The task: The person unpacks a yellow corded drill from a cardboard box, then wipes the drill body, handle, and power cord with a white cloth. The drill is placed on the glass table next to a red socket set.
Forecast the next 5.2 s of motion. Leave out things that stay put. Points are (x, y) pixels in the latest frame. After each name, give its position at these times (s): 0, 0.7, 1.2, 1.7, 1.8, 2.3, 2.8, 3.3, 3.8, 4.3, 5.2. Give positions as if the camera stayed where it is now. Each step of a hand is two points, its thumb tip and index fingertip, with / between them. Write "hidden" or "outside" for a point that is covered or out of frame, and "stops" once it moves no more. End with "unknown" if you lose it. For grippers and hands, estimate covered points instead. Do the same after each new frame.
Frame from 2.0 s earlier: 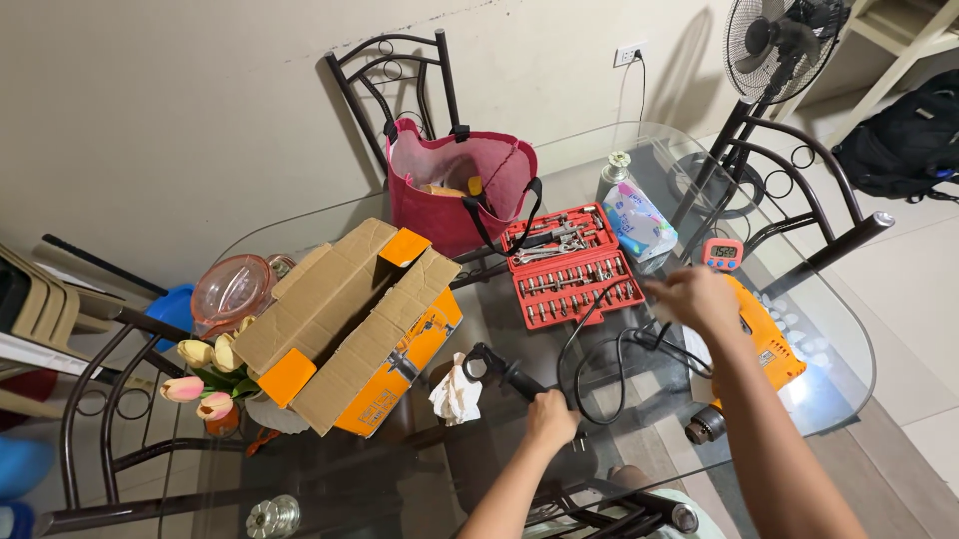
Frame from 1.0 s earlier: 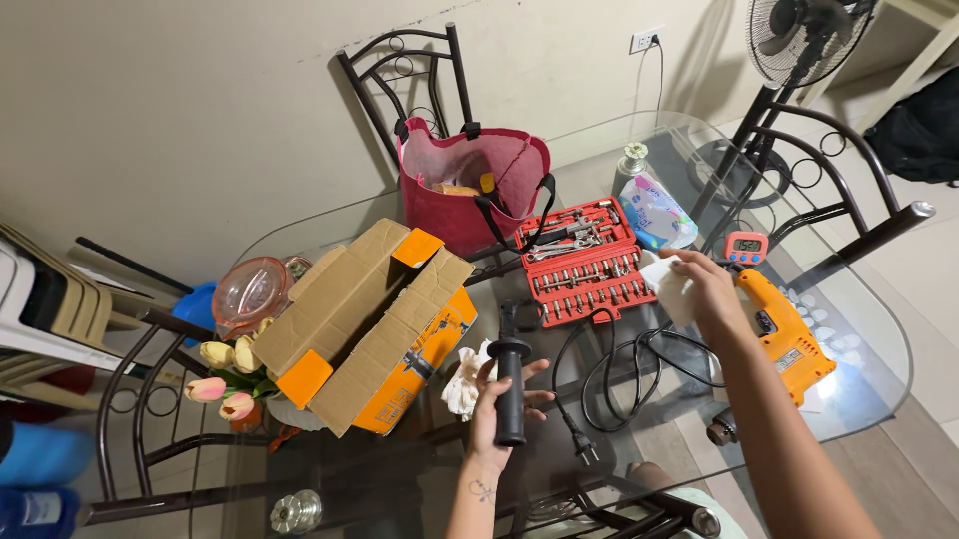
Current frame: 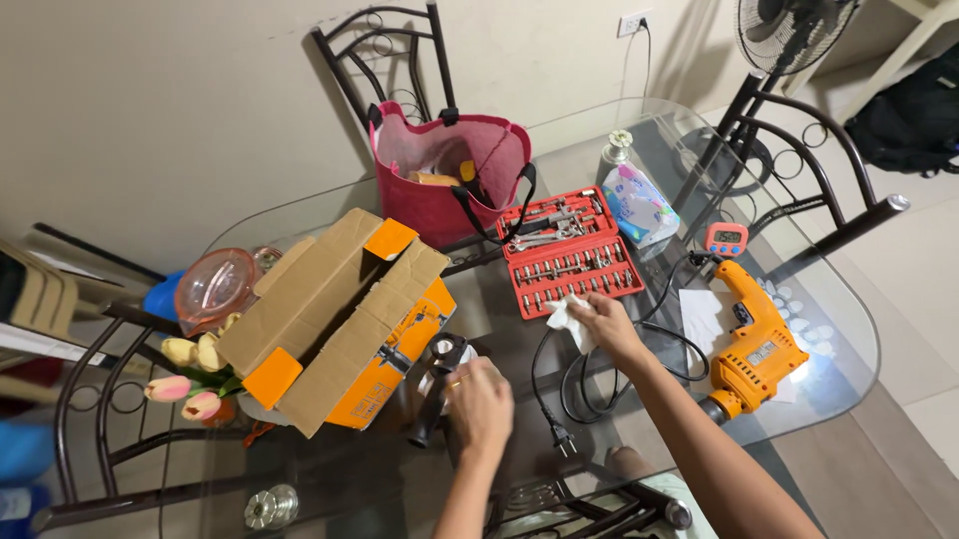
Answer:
black power cord: (592, 383) (595, 373) (590, 371) (596, 380) (588, 364) (598, 379) (574, 350) (551, 358) (520, 265) (521, 279) (512, 249)
white wiping cloth: (571, 319) (607, 302) (551, 292) hidden hidden hidden (632, 302) (586, 339) (625, 326) (591, 334) (539, 289)
left hand: (498, 376)/(483, 367) (534, 368)/(524, 371) (541, 363)/(554, 346) (555, 365)/(493, 295) (532, 373)/(477, 300) (544, 359)/(520, 300) (521, 372)/(527, 373) (489, 325)/(493, 355) (368, 335)/(405, 327) (560, 318)/(562, 355) (427, 270)/(456, 319)
right hand: (570, 303)/(568, 308) (617, 297)/(618, 271) (541, 288)/(540, 290) (560, 318)/(570, 326) (584, 300)/(587, 303) (568, 293)/(564, 303) (633, 257)/(627, 285) (577, 292)/(598, 317) (610, 283)/(630, 309) (564, 284)/(592, 308) (572, 252)/(552, 261)

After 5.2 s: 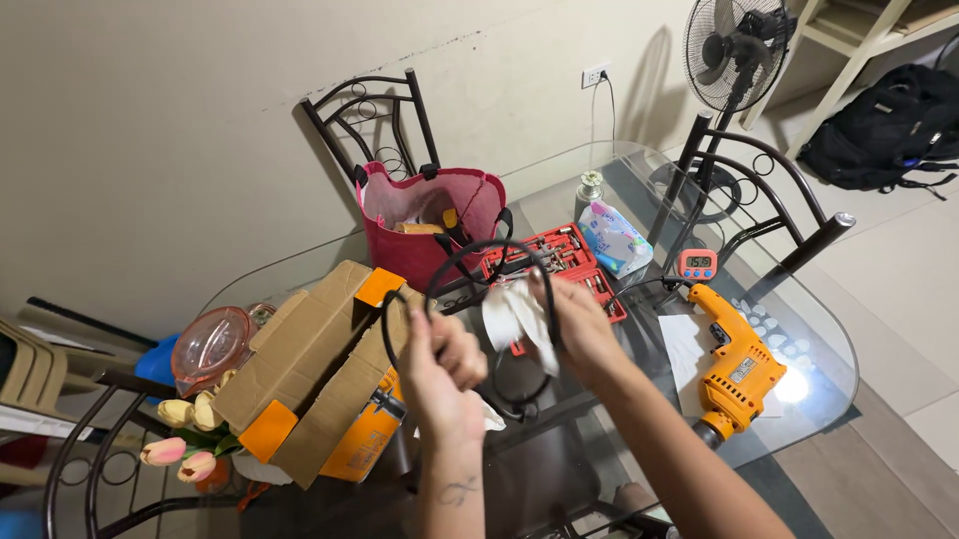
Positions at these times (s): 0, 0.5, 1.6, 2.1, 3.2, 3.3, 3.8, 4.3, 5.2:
black power cord: (479, 284) (460, 281) (451, 383) (484, 350) (513, 387) (515, 392) (508, 394) (490, 402) (543, 388)
white wiping cloth: (517, 320) (545, 339) (590, 377) hidden (558, 377) (559, 378) (575, 387) (579, 370) (601, 329)
left hand: (407, 310)/(437, 354) (418, 327)/(438, 336) (407, 340)/(424, 376) (513, 312)/(527, 332) (440, 379)/(468, 384) (443, 385)/(467, 389) (436, 370)/(461, 389) (426, 361)/(447, 389) (582, 362)/(562, 369)
right hand: (544, 284)/(527, 294) (548, 318)/(543, 327) (560, 341)/(583, 359) (534, 328)/(538, 329) (583, 397)/(576, 372) (583, 398)/(576, 371) (597, 402)/(586, 382) (603, 377)/(588, 360) (620, 340)/(615, 328)

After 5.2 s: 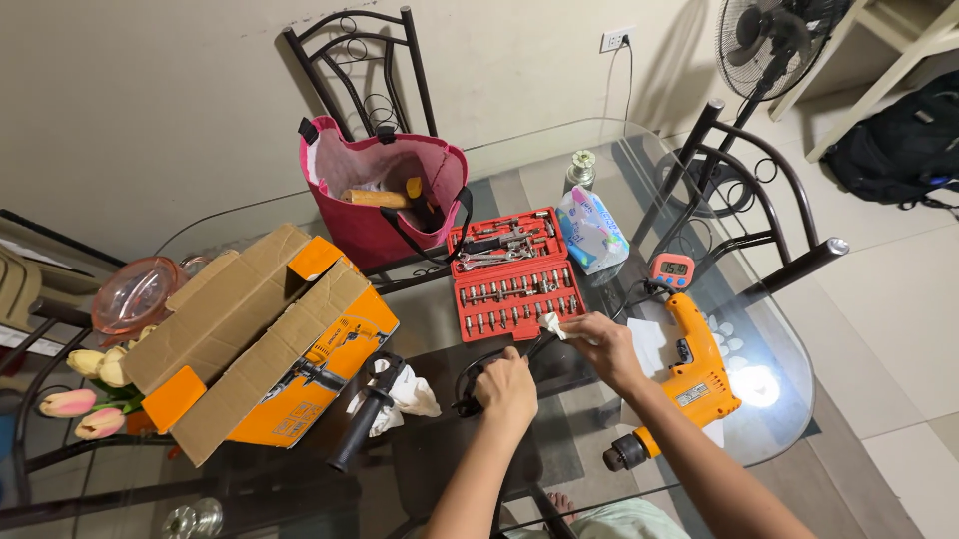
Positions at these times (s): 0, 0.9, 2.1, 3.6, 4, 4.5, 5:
black power cord: (482, 374) (536, 402) (523, 399) (533, 414) stops
white wiping cloth: (551, 325) (563, 340) (586, 294) (552, 334) (540, 342) (530, 321) (605, 306)
left hand: (528, 354)/(509, 357) (555, 370)/(545, 373) (502, 392)/(498, 406) (513, 370)/(519, 377) (505, 367)/(510, 371) (506, 363)/(513, 365) (516, 361)/(524, 360)
right hand: (569, 340)/(566, 326) (586, 355)/(575, 340) (591, 315)/(590, 301) (568, 349)/(547, 331) (557, 363)/(538, 343) (547, 342)/(540, 325) (620, 312)/(616, 304)

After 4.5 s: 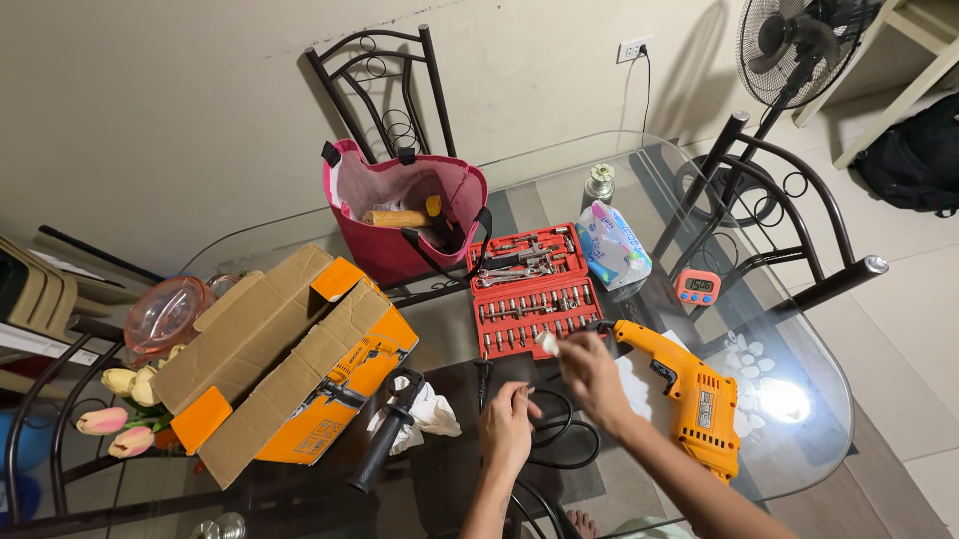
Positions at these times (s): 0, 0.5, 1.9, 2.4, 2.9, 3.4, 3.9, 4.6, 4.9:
yellow corded drill: (700, 397) (700, 397) (667, 415) (635, 398) (595, 368) (589, 365) (597, 372) (591, 391) (596, 387)
black power cord: (550, 434) (553, 435) (565, 422) (527, 466) (536, 486) (553, 494) stops
white wiping cloth: (548, 344) (624, 328) (626, 380) (648, 383) (667, 385) (682, 387) (669, 414) (574, 363) (559, 368)
white paper sheet: (640, 385) (640, 385) (640, 385) (640, 385) (640, 385) (640, 385) (688, 366) (674, 385) (674, 385)
left hand: (524, 387)/(531, 389) (535, 385)/(543, 384) (595, 315)/(615, 340) (564, 406)/(576, 398) (543, 396)/(579, 411) (534, 399)/(559, 397) (547, 411)/(569, 411) (570, 447)/(556, 432) (520, 399)/(561, 418)
right hand: (566, 366)/(558, 348) (639, 334)/(635, 326) (623, 365)/(618, 352) (563, 454)/(553, 442) (551, 463)/(552, 463) (700, 370)/(699, 359) (682, 433)/(677, 431) (577, 390)/(572, 371) (561, 398)/(552, 377)

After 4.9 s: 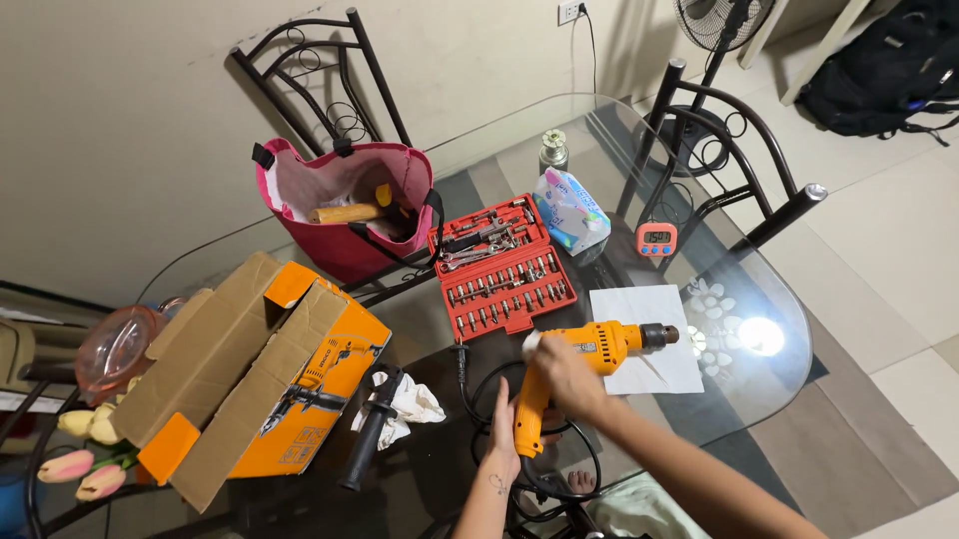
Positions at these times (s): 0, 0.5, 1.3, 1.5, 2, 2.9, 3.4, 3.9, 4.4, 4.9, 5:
yellow corded drill: (569, 356) (564, 358) (559, 353) (555, 353) (558, 355) (570, 358) (562, 361) (565, 377) stops
white wiping cloth: (532, 344) (503, 399) (589, 330) (558, 323) (566, 315) (538, 332) (511, 355) (527, 392) (528, 380) (518, 381) (520, 383)
left hand: (499, 381)/(542, 392) (469, 392)/(523, 397) (509, 376)/(524, 374) (508, 380)/(518, 378) (530, 393)/(511, 384) (534, 409)/(518, 364) (516, 418)/(507, 388) (514, 391)/(515, 369) (513, 390)/(512, 383) (507, 382)/(498, 374) (510, 386)/(502, 377)
right hand: (538, 373)/(527, 354) (519, 429)/(502, 409) (601, 367)/(582, 350) (568, 357)/(556, 338) (571, 344)/(562, 325) (546, 367)/(532, 344) (522, 397)/(513, 368) (531, 378)/(524, 374) (539, 355)/(534, 352) (538, 359)/(533, 369) (537, 355)/(534, 370)

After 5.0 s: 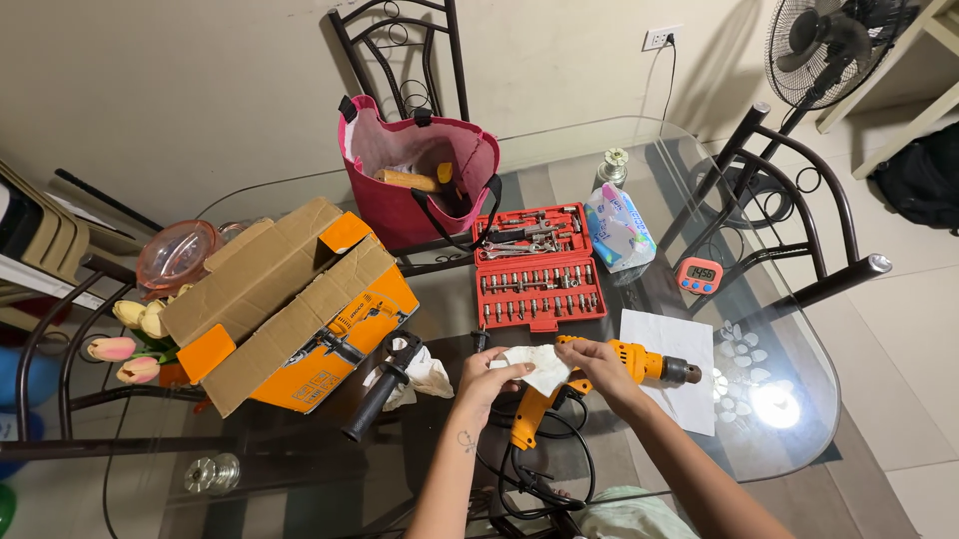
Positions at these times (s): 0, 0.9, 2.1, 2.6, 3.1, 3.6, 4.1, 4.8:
white wiping cloth: (536, 367) (528, 333) (491, 364) (513, 356) (510, 342) (545, 385) (553, 351) (552, 350)
left hand: (527, 366)/(520, 357) (540, 362)/(529, 347) (455, 356)/(463, 350) (479, 343)/(463, 325) (506, 341)/(496, 333) (529, 434)/(506, 400) (531, 409)/(518, 394) (544, 430)/(521, 411)
right hand: (559, 345)/(553, 358) (552, 346)/(549, 356) (518, 336)/(516, 328) (515, 347)/(522, 335) (523, 343)/(518, 324) (533, 412)/(516, 389) (562, 345)/(553, 335) (561, 343)/(552, 339)

